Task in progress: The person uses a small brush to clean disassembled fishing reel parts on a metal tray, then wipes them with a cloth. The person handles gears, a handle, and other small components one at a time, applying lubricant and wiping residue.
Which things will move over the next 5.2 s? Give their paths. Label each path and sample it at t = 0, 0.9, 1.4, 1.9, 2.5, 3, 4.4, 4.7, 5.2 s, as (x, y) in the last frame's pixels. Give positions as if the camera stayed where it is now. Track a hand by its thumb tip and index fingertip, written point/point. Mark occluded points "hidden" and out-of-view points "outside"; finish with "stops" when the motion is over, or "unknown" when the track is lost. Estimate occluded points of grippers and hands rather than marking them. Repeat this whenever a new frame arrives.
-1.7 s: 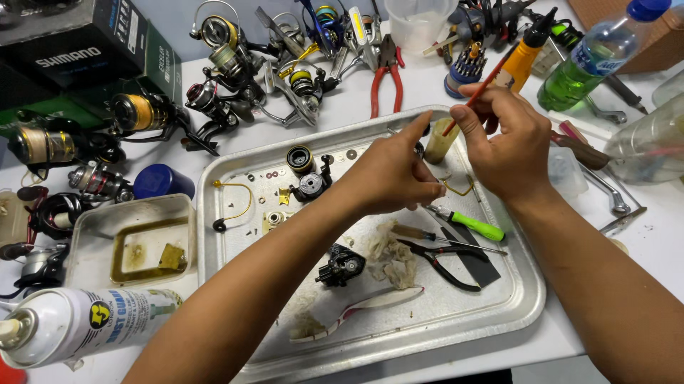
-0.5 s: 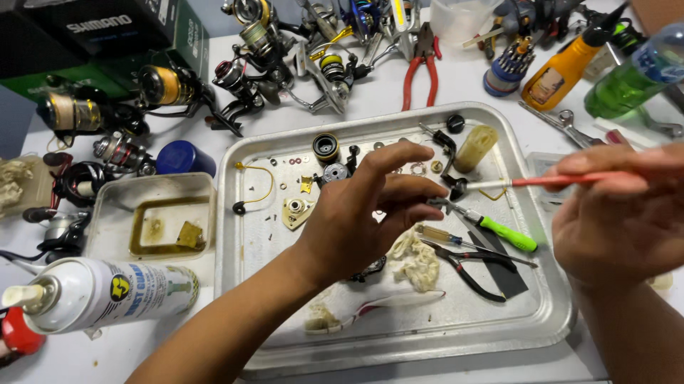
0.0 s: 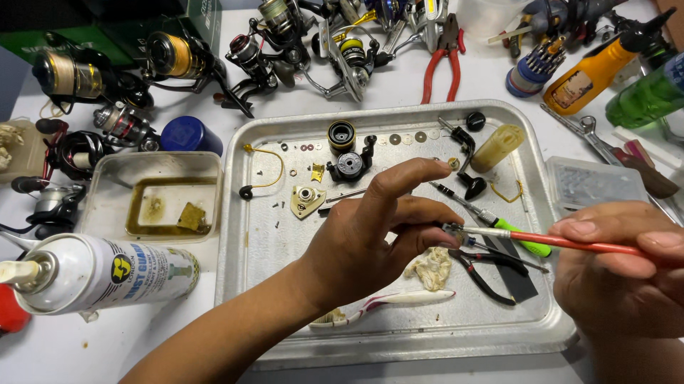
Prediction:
red-handled small brush: (566, 243) (548, 260) (539, 260) (533, 270) (527, 274) (522, 276) (485, 245) (455, 266) (455, 272)
small metal gear: (450, 228) (427, 218) (420, 217) (417, 207) (421, 219) (421, 221) (374, 233) (372, 236) (369, 236)
left hand: (452, 239)/(433, 171) (441, 237)/(402, 148) (420, 225)/(383, 137) (409, 220)/(414, 194) (416, 231)/(427, 206) (413, 235)/(426, 205) (375, 242)/(379, 229) (371, 243)/(377, 232) (369, 243)/(375, 232)
right hand: (631, 265)/(655, 241) (576, 268)/(605, 258) (571, 253)/(615, 276) (576, 261)/(551, 266) (562, 256)/(540, 269) (552, 266)/(539, 269) (457, 249)/(465, 239) (424, 265)/(422, 262) (424, 269)/(424, 269)

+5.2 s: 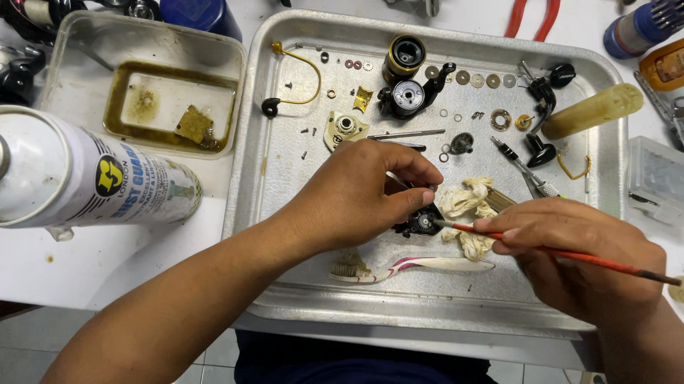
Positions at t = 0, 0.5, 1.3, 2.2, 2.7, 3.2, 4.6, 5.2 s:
red-handled small brush: (556, 252) (645, 169) outside outside outside (661, 136) (537, 270) (531, 283)

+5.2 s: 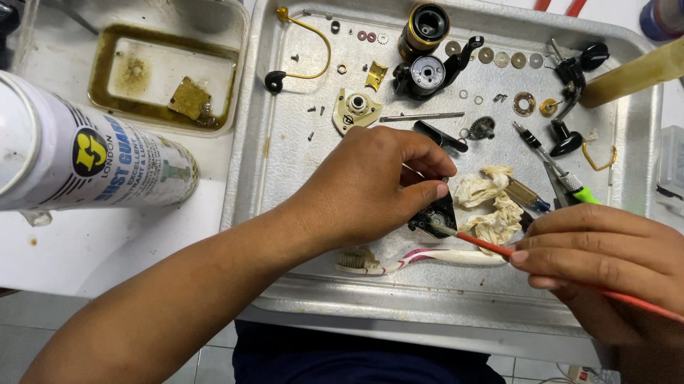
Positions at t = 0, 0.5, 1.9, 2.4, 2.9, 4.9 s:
red-handled small brush: (566, 277) (569, 267) (585, 269) (592, 260) (603, 266) outside
small metal gear: (445, 180) (445, 181) (446, 182) (446, 180) (447, 180) (488, 195)
black reel body housing: (433, 215) (433, 215) (435, 217) (435, 216) (436, 217) (458, 201)
left hand: (445, 188)/(454, 176) (445, 190)/(453, 178) (445, 189)/(454, 179) (445, 189)/(455, 177) (445, 189)/(454, 177) (485, 201)/(490, 182)
right hand: (541, 278)/(520, 259) (554, 276)/(528, 259) (540, 268)/(522, 255) (556, 263)/(533, 249) (555, 266)/(532, 252) (673, 157)/outside

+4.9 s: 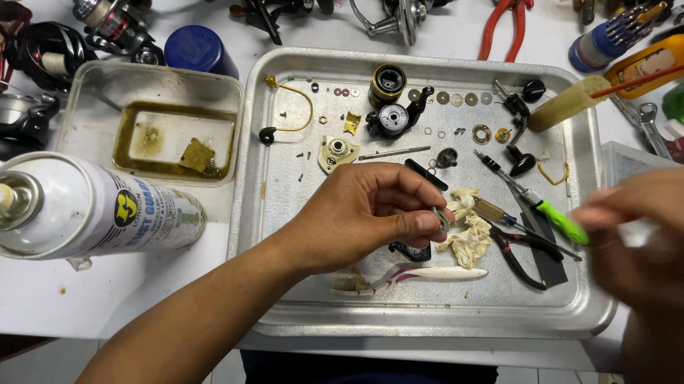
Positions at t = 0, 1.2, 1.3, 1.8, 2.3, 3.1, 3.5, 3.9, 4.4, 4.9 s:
small metal gear: (441, 219) (460, 237) (460, 236) (465, 241) (473, 244) (474, 237) (476, 249) (472, 251) (468, 248) (456, 244)
left hand: (438, 224)/(442, 209) (444, 239)/(462, 221) (447, 247)/(461, 219) (457, 253)/(459, 220) (460, 262)/(467, 224) (460, 256)/(460, 223) (461, 261)/(470, 236) (456, 256)/(464, 234) (446, 247)/(464, 235) (448, 246)/(463, 234)
right hand: (590, 175)/(605, 159) (473, 258)/(473, 240) (474, 256)/(473, 241) (475, 251)/(478, 233) (487, 268)/(488, 239) (477, 252)/(496, 236) (485, 263)/(496, 251) (486, 269)/(498, 251) (471, 269)/(485, 249) (474, 249)/(471, 234)

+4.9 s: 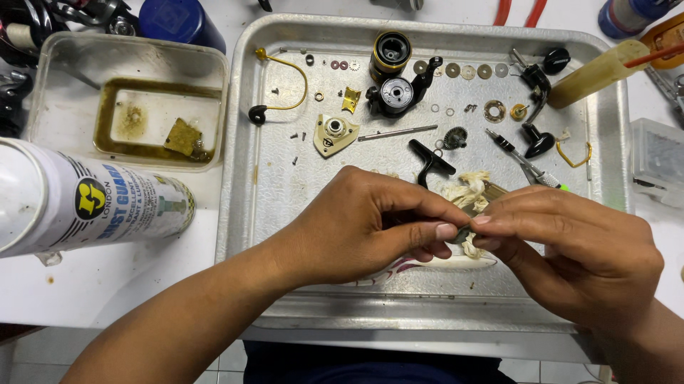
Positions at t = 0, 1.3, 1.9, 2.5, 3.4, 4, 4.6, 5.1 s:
small metal gear: (463, 234) (457, 222) (449, 234) (416, 240) stops
black reel body housing: (421, 185) (421, 185) (411, 229) stops
left hand: (453, 237)/(471, 223) (446, 230)/(451, 237) (418, 214)/(431, 206) (397, 243)/(423, 220) (399, 250)/(423, 222) (399, 251)/(416, 227) stops
right hand: (483, 238)/(480, 223) (457, 234)/(469, 209) (453, 235)/(461, 221) (422, 254)/(423, 230) (429, 247)/(421, 236) (421, 248)/(419, 242) (419, 243)/(427, 239) (419, 247)/(426, 240)

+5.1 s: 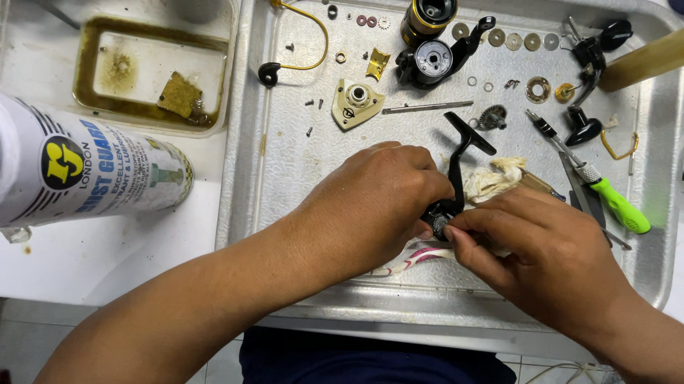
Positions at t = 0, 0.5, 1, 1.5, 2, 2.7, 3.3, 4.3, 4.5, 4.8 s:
right hand: (447, 235)/(455, 227) (447, 233)/(457, 227) (450, 234)/(457, 230) (453, 228)/(461, 222) (453, 230)/(460, 224) (466, 225)/(467, 214) (452, 238)/(455, 222) (452, 245)/(451, 221) (458, 246)/(454, 228) (497, 230)/(463, 216)

